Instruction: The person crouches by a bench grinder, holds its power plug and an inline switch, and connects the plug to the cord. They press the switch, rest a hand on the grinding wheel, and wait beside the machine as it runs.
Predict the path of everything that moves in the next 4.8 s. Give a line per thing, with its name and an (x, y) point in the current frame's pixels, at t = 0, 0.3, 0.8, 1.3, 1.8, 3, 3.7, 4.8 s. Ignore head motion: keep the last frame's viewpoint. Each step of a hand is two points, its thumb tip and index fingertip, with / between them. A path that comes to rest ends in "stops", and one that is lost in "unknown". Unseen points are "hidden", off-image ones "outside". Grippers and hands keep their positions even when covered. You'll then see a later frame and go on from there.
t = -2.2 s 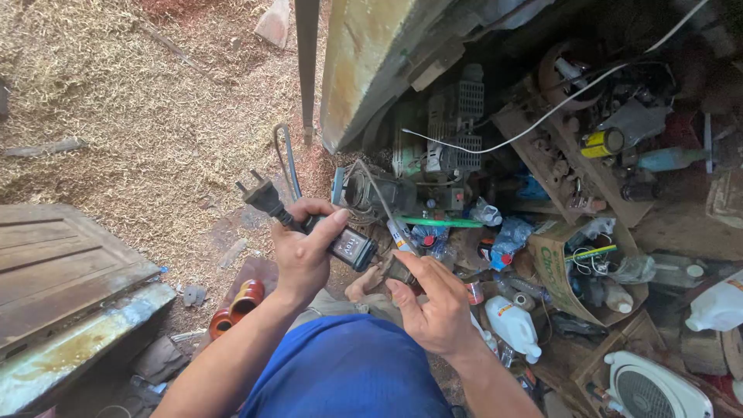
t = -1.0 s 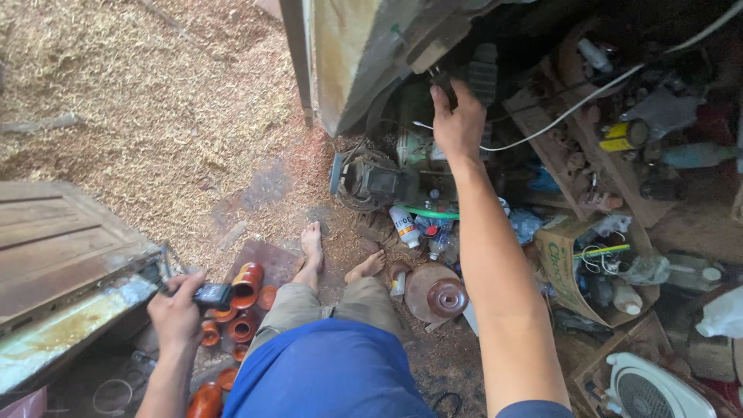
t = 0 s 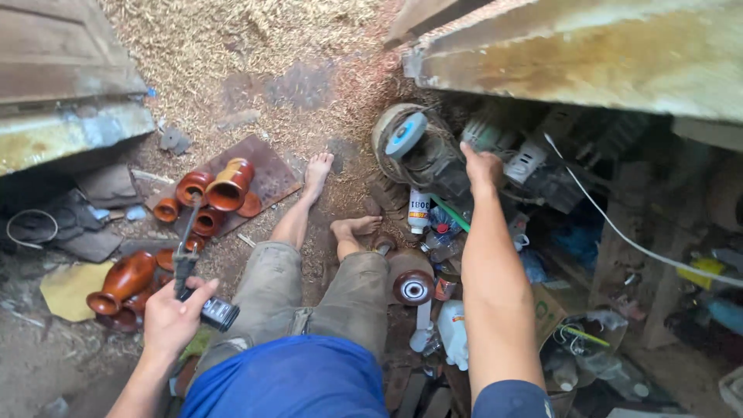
black 110V adapter with cord and plug: (216, 312) (211, 325) (225, 318) (246, 280) (250, 278) (455, 401) (475, 417) outside
dusty grey grinder power plug with cord: hidden hidden hidden hidden (561, 272) outside outside outside
left hand: (213, 283)/(206, 290) (203, 300)/(200, 309) (219, 293)/(213, 300) (242, 252)/(238, 259) (232, 245)/(234, 245) (468, 356)/(463, 349) (488, 373)/(479, 372) (545, 404)/(538, 405)
right hand: (463, 146)/(472, 157) (460, 140)/(466, 145) (463, 143)/(467, 146) (607, 190)/(683, 206) (562, 282)/(572, 269) outside outside outside

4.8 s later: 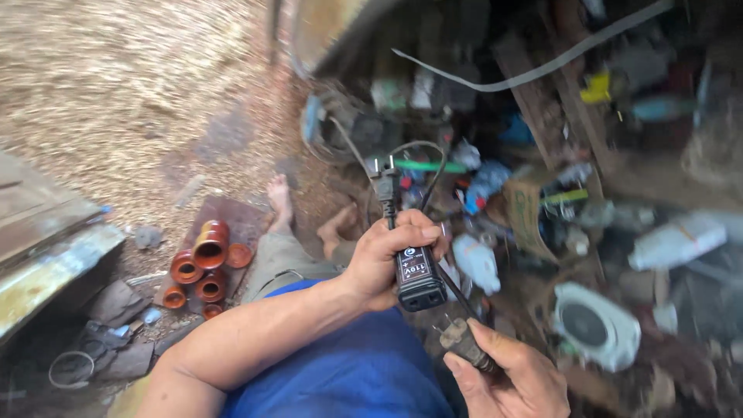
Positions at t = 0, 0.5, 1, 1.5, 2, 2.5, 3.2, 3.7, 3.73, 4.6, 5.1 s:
black 110V adapter with cord and plug: (416, 274) (462, 312) (470, 338) (465, 322) (454, 282) (436, 262) (431, 255) (425, 253) (425, 255) (429, 267) (440, 275)
dusty grey grinder power plug with cord: (464, 343) (487, 374) (518, 406) outside (483, 349) (463, 307) (462, 291) (458, 294) (456, 297) (460, 312) (468, 316)
left hand: (428, 231)/(428, 237) (478, 278)/(478, 281) (488, 307)/(490, 317) (481, 292)/(482, 301) (459, 250)/(461, 256) (444, 229)/(446, 233) (434, 222)/(432, 229) (429, 215)/(419, 225) (430, 216)/(419, 226) (431, 229)/(427, 235) (434, 237)/(433, 245)
right hand: (458, 350)/(480, 329) (478, 387)/(501, 369) outside/(543, 399) (540, 416)/(508, 417) (476, 354)/(498, 335) (454, 317)/(474, 297) (452, 289)/(473, 275) (449, 301)/(467, 282) (448, 303)/(467, 283) (453, 321)/(464, 297) (456, 329)/(464, 309)

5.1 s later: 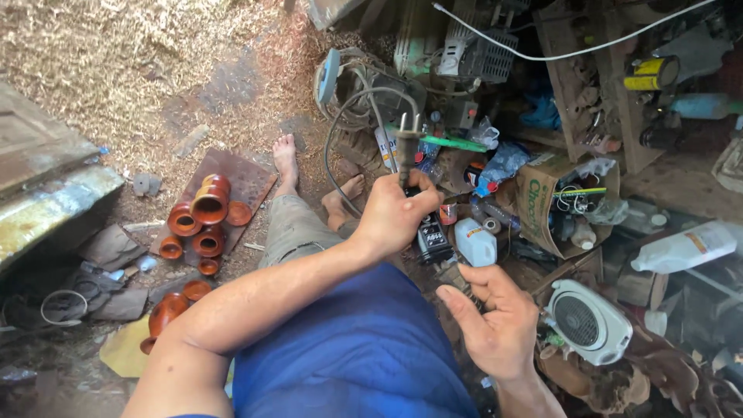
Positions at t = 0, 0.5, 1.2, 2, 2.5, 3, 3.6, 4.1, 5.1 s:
black 110V adapter with cord and plug: (432, 238) (412, 223) (420, 230) (432, 236) (430, 233) (419, 230) (423, 235) stops
left hand: (429, 197)/(427, 206) (412, 182)/(412, 189) (417, 185)/(413, 192) (421, 196)/(412, 202) (424, 189)/(417, 195) (417, 187)/(413, 192) (420, 192)/(410, 197) (427, 197)/(417, 199) (428, 200)/(421, 201)
right hand: (445, 294)/(454, 275) (452, 306)/(471, 288) (436, 296)/(461, 279) (450, 294)/(479, 275) (453, 287)/(475, 264) (442, 288)/(467, 264) (437, 283)/(463, 265) (444, 279)/(463, 260) (437, 282)/(458, 266)

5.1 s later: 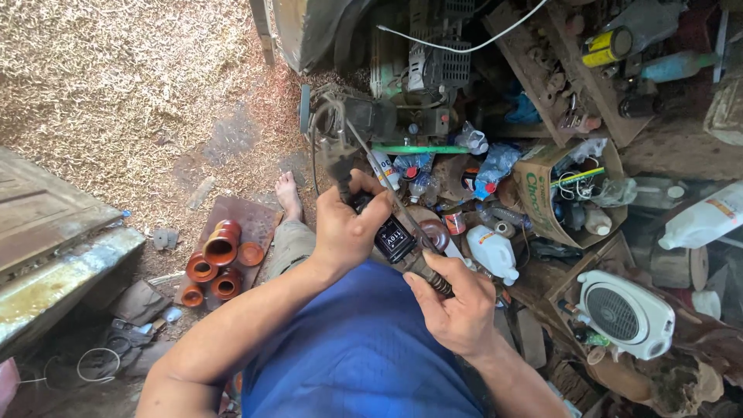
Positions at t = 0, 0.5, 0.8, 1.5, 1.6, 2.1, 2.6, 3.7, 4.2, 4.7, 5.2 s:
black 110V adapter with cord and plug: (390, 237) (392, 227) (394, 227) (397, 228) (397, 226) (407, 223) (400, 236) (402, 214) (493, 186) (521, 187) (507, 180)
dusty grey grinder power plug with cord: (424, 269) (427, 258) (429, 257) (430, 258) (429, 256) (439, 262) (430, 267) (433, 239) (498, 225) (516, 226) (507, 218)
left hand: (387, 197)/(382, 200) (383, 190)/(380, 197) (384, 190)/(382, 198) (386, 190)/(382, 196) (384, 186)/(381, 192) (399, 192)/(397, 192) (402, 207)/(389, 204) (401, 189)/(389, 186) (373, 83)/(381, 112) outside outside
right hand: (408, 277)/(425, 257) (413, 264)/(434, 249) (417, 261)/(436, 246) (416, 260)/(436, 244) (416, 261)/(436, 245) (425, 264)/(446, 249) (414, 266)/(431, 242) (425, 246)/(437, 222) (495, 222)/(493, 219) (514, 226)/(510, 231) (507, 224)/(503, 225)

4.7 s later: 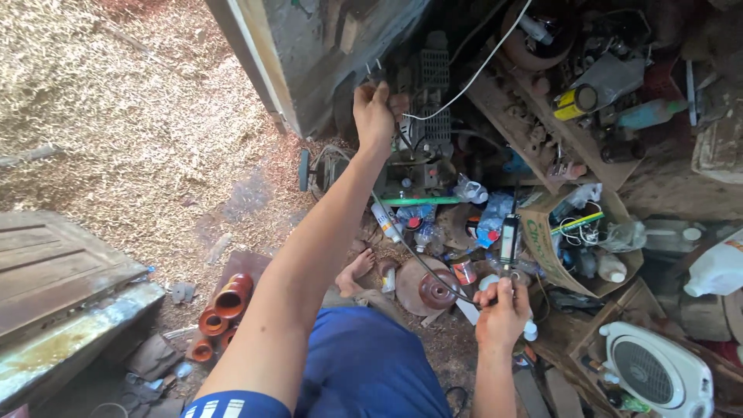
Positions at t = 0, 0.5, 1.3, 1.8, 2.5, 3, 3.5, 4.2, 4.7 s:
black 110V adapter with cord and plug: (509, 240) (495, 234) (464, 258) (411, 246) (318, 265) (291, 246) (287, 245) hidden hidden
dusty grey grinder power plug with cord: (507, 279) (498, 271) (472, 293) (425, 284) (333, 296) (293, 276) (276, 268) hidden hidden
left hand: (383, 82)/(384, 87) (378, 72)/(374, 76) (369, 55)/(375, 57) (351, 194)/(377, 212) (322, 223)/(330, 239) (289, 206)/(301, 221) (292, 204)/(302, 216) (329, 210)/(339, 223) (318, 212)/(330, 222)
right hand: (505, 279)/(502, 284) (499, 277)/(496, 278) (469, 298)/(470, 290) (417, 291)/(423, 284) (326, 312)/(341, 294) (396, 168)/(392, 169) (358, 156)/(369, 159) (309, 186)/(304, 153) (308, 188)/(303, 158)

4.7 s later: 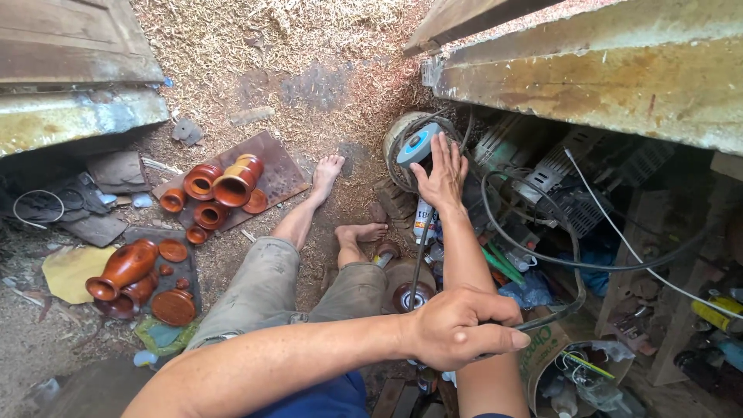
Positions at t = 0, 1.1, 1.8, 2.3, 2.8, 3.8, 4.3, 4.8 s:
black 110V adapter with cord and plug: hidden hidden hidden hidden hidden (503, 349) (499, 361) (482, 317)
dusty grey grinder power plug with cord: hidden hidden hidden hidden hidden (467, 359) (471, 372) (442, 320)
left hand: (518, 343)/(506, 348) (515, 342)/(502, 347) (503, 340)/(491, 346) (506, 341)/(492, 347) (500, 343)/(485, 347) (557, 326)/(545, 330) (555, 341)/(535, 345) (516, 295)/(510, 302)
right hand: (413, 166)/(437, 135) (456, 147)/(470, 138) (473, 158)/(483, 167) (474, 152)/(478, 162) (513, 142)/(522, 151) (449, 305)/(444, 293) (475, 256)/(456, 245) (457, 279)/(456, 273)

